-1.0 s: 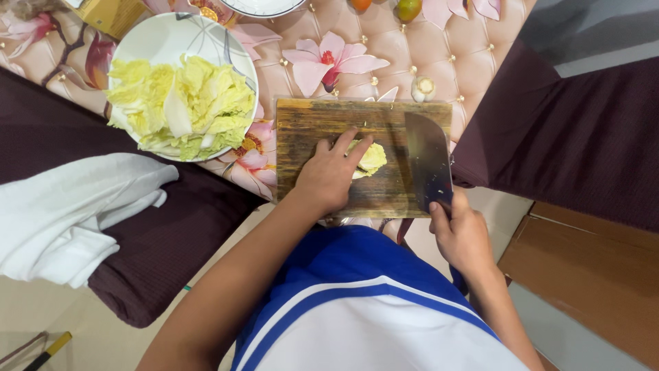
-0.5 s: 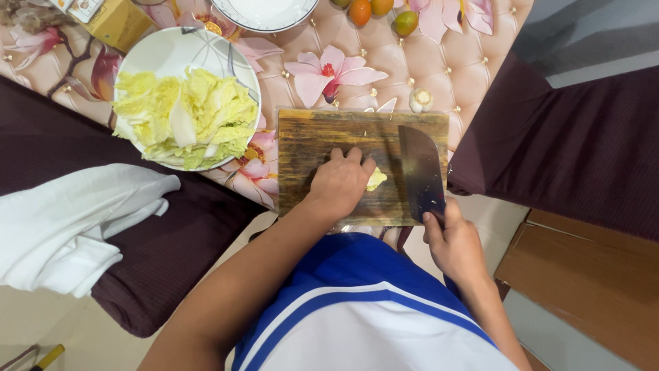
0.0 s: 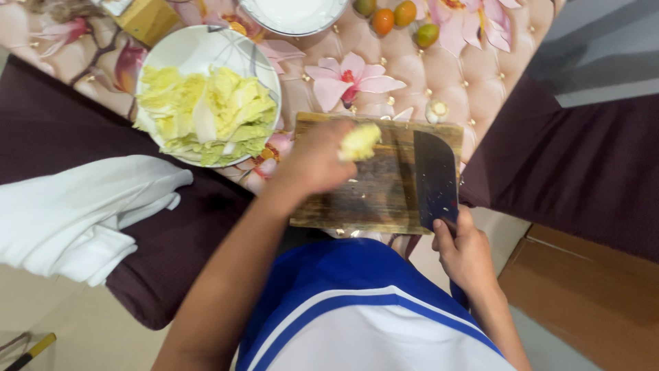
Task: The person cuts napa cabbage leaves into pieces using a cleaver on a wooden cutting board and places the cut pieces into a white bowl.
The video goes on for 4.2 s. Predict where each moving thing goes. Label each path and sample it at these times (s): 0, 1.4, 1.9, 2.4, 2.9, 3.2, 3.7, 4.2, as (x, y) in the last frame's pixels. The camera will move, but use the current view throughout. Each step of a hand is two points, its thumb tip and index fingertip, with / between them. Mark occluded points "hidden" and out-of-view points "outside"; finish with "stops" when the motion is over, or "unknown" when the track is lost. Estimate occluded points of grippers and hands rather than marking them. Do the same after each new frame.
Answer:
cleaver: (436, 179) (403, 162) (405, 164) (403, 164) (398, 167) (406, 163) (431, 169) (415, 168)
small napa cabbage piece: (358, 142) (165, 79) (167, 86) hidden hidden hidden hidden hidden
left hand: (350, 165)/(353, 133) (142, 81)/(146, 84) (128, 77)/(137, 83) (171, 48)/(178, 55) (167, 35)/(177, 40) (207, 57)/(197, 30) (351, 186)/(349, 184) (344, 178)/(344, 174)
right hand: (438, 222)/(443, 212) (410, 206)/(422, 185) (411, 207)/(421, 192) (409, 207)/(420, 202) (405, 209)/(415, 203) (410, 205)/(424, 199) (427, 218)/(441, 193) (415, 213)/(431, 186)

